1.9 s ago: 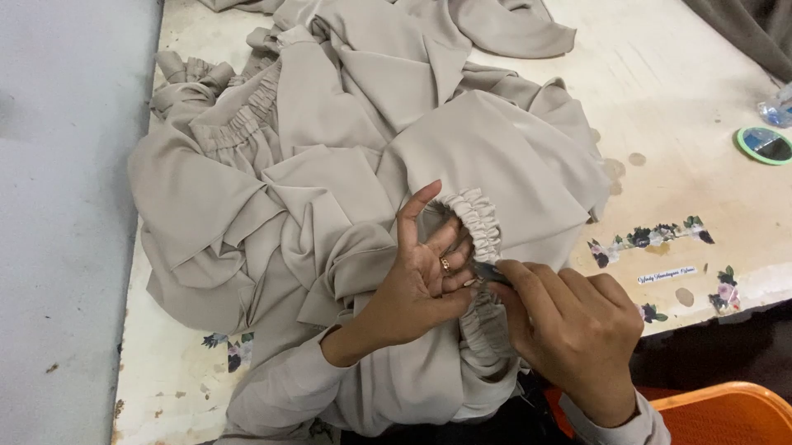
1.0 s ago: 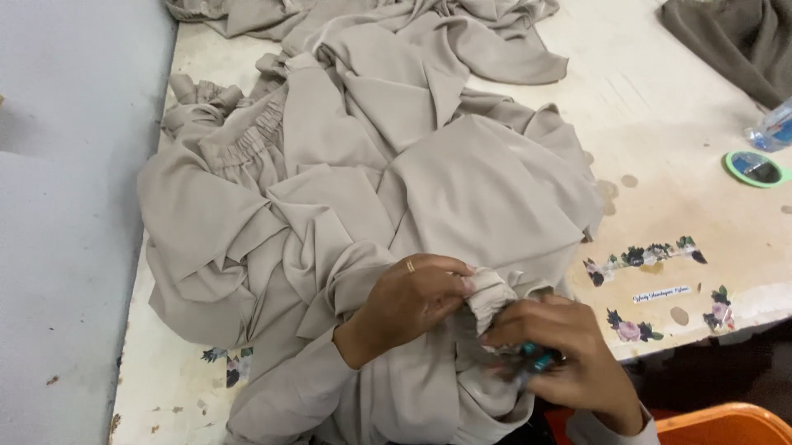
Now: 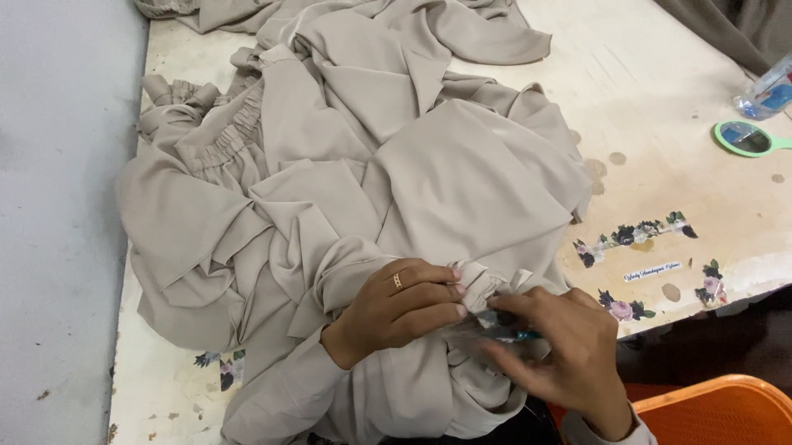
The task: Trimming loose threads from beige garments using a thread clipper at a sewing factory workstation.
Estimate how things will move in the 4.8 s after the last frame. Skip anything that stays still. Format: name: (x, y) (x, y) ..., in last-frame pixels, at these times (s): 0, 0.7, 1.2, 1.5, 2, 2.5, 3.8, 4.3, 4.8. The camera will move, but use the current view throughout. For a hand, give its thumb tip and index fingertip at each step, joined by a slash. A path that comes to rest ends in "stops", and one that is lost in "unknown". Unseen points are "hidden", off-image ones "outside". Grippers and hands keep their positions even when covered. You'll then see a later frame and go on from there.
teal thread clipper: (517, 329) (551, 351) (576, 321) (542, 317) (566, 308) (585, 345) (539, 309) (534, 309) (527, 303)
beige garment with elastic waistband and zipper: (439, 365) (453, 360) (460, 362) (464, 363) (463, 367) (461, 368) (466, 367) (467, 368) (472, 368)
left hand: (456, 304)/(459, 309) (462, 309)/(468, 321) (463, 314)/(467, 323) (461, 314)/(468, 321) (474, 334)/(476, 329) (473, 336)/(476, 331) (473, 332)/(474, 324) (477, 334)/(474, 324) (467, 341)/(472, 331)
right hand: (476, 337)/(495, 304) (513, 327)/(508, 305) (541, 319)/(546, 297) (519, 318)/(543, 298) (524, 318)/(538, 268) (530, 331)/(544, 340) (516, 301)/(548, 292) (509, 301)/(542, 295) (501, 306)/(535, 284)

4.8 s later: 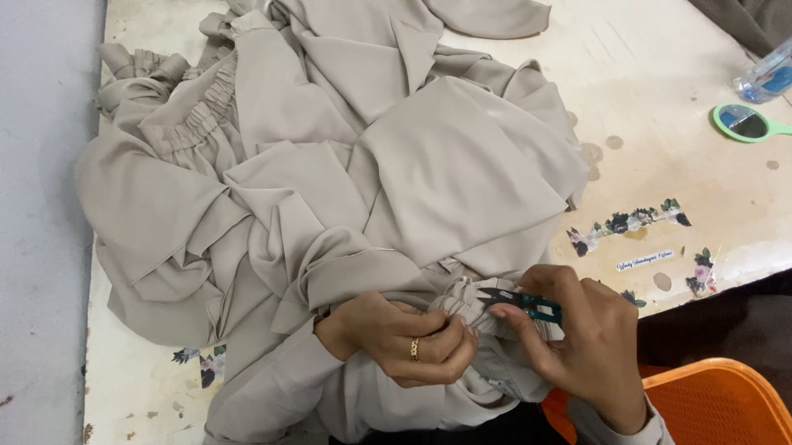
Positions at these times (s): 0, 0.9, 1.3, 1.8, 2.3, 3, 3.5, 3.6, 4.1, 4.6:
teal thread clipper: (522, 303) (534, 301) (548, 333) (560, 341) (542, 288) (532, 306) (531, 301) (564, 284) (530, 237) (511, 341)
beige garment with elastic waistband and zipper: (464, 373) (463, 374) (462, 376) (462, 376) (457, 374) (457, 374) (445, 356) (451, 351) (435, 341) (433, 345)
left hand: (460, 348)/(464, 335) (467, 347)/(469, 331) (464, 353)/(468, 334) (456, 340)/(467, 326) (461, 339)/(465, 333) (462, 336)/(464, 330) (444, 267)/(437, 242) (435, 267)/(433, 257) (425, 284)/(443, 270) (428, 266)/(449, 255)
right hand: (495, 306)/(532, 282) (505, 304)/(538, 276) (479, 352)/(525, 287) (496, 368)/(529, 304) (533, 287)/(513, 271) (503, 292)/(538, 288) (527, 294)/(514, 276) (531, 284)/(524, 254) (498, 220)/(514, 207) (473, 305)/(480, 289)

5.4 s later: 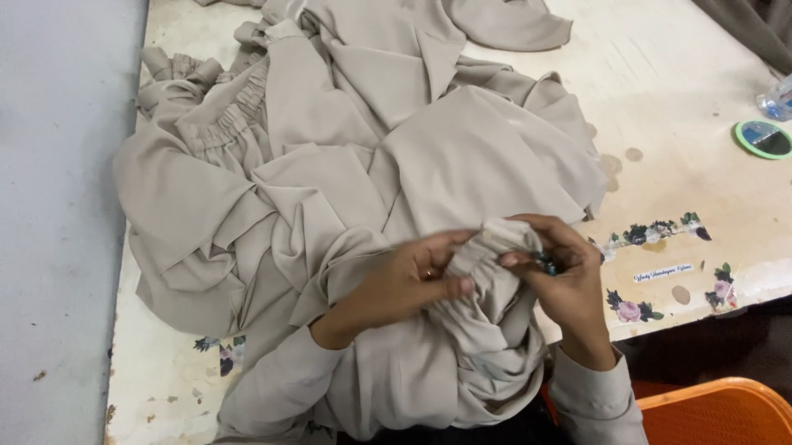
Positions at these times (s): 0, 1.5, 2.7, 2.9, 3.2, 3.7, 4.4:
teal thread clipper: (544, 262) (503, 282) (580, 290) (576, 308) (566, 379) (539, 315) (477, 262)
beige garment with elastic waistband and zipper: (458, 346) (447, 344) (471, 368) (478, 383) (492, 397) (473, 372) (437, 343)
left hand: (478, 293)/(482, 236) (462, 263)/(466, 228) (509, 366)/(502, 297) (510, 344)/(501, 287) (530, 354)/(511, 314) (492, 304)/(486, 276) (427, 285)/(420, 259)
right hand: (495, 256)/(509, 214) (503, 283)/(512, 271) (529, 301)/(532, 265) (527, 310)/(528, 276) (532, 326)/(525, 319) (533, 297)/(529, 294) (475, 266)/(476, 251)

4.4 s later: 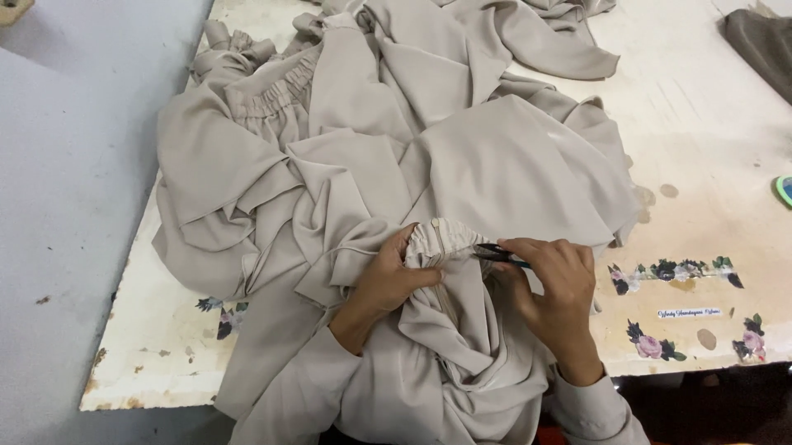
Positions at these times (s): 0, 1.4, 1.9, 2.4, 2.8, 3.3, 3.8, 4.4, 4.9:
teal thread clipper: (501, 253) (459, 261) (440, 262) (465, 367) (501, 410) (489, 351) (534, 277) (545, 246) (507, 386)
beige garment with elastic waistband and zipper: (445, 334) (440, 342) (429, 346) (417, 327) (424, 330) (430, 336) (452, 345) (463, 338) (447, 324)
left hand: (443, 275)/(440, 248) (445, 281)/(444, 249) (444, 281)/(441, 247) (405, 235)/(413, 224) (399, 234)/(421, 220) (407, 250)/(440, 239) (426, 255)/(412, 254) (499, 260)/(480, 263) (465, 197)/(447, 204)
right hand: (499, 258)/(502, 241) (474, 259)/(469, 255) (461, 261)/(454, 260) (423, 374)/(441, 333) (459, 405)/(461, 379) (441, 345)/(453, 343) (486, 267)/(492, 260) (494, 221)/(504, 209) (500, 401)/(491, 388)

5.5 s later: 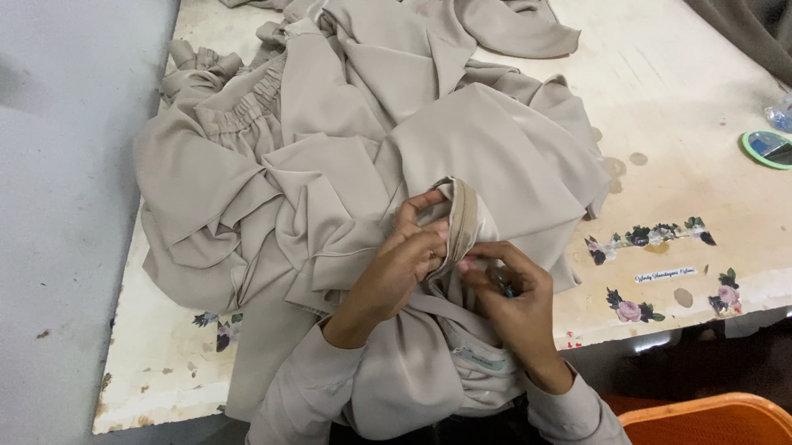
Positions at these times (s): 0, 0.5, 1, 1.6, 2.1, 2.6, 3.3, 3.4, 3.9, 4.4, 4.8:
teal thread clipper: (505, 284) (535, 245) (526, 261) (506, 282) (494, 283) (524, 259) (568, 246) (563, 241) (547, 258) (512, 308) (517, 306)
beige garment with elastic waistband and zipper: (439, 328) (441, 324) (447, 328) (448, 328) (448, 332) (457, 338) (463, 335) (465, 334) (461, 334) (468, 339) (465, 343)
left hand: (444, 234)/(442, 202) (476, 285)/(457, 261) (473, 271)/(470, 269) (476, 284)/(484, 282) (478, 288)/(485, 287) (482, 321)/(483, 302) (446, 297)/(456, 299) (445, 296)/(453, 308) (427, 294)/(441, 298) (444, 308)/(468, 294) (466, 333)/(465, 311)
right hand: (455, 269)/(462, 256) (484, 231)/(489, 232) (484, 244)/(490, 238) (509, 280)/(516, 271) (509, 289)/(509, 273) (519, 255)/(491, 238) (533, 253)/(547, 267) (528, 243)/(549, 263) (518, 261)/(540, 240) (509, 304)/(511, 297) (512, 310)/(493, 298)

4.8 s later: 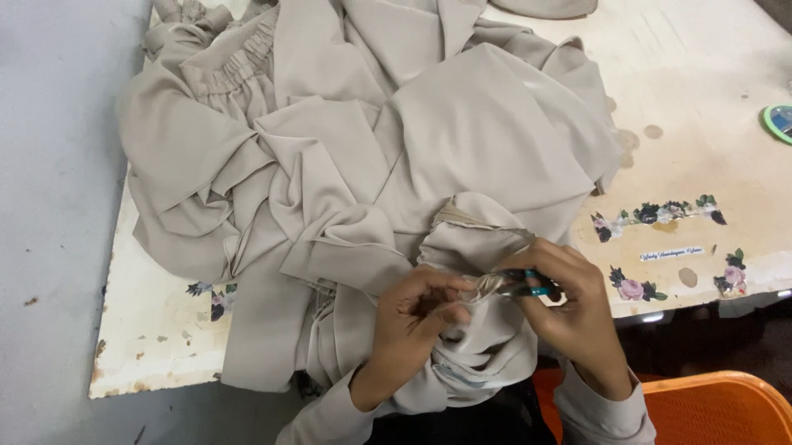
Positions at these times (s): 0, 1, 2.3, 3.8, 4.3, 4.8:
teal thread clipper: (525, 284) (513, 296) (539, 240) (548, 231) (503, 265) (613, 263)
beige garment with elastic waistband and zipper: (468, 321) (449, 327) (439, 316) (444, 311) (440, 312) (461, 313)
left hand: (469, 312)/(469, 289) (460, 276)/(460, 260) (258, 228)/(238, 222) (272, 242)/(255, 250) (437, 267)/(432, 242) (353, 230)/(384, 249)
right hand: (518, 288)/(499, 276) (481, 293)/(531, 280) (496, 239)/(500, 245) (583, 198)/(552, 199) (461, 259)/(516, 187) (631, 196)/(634, 225)

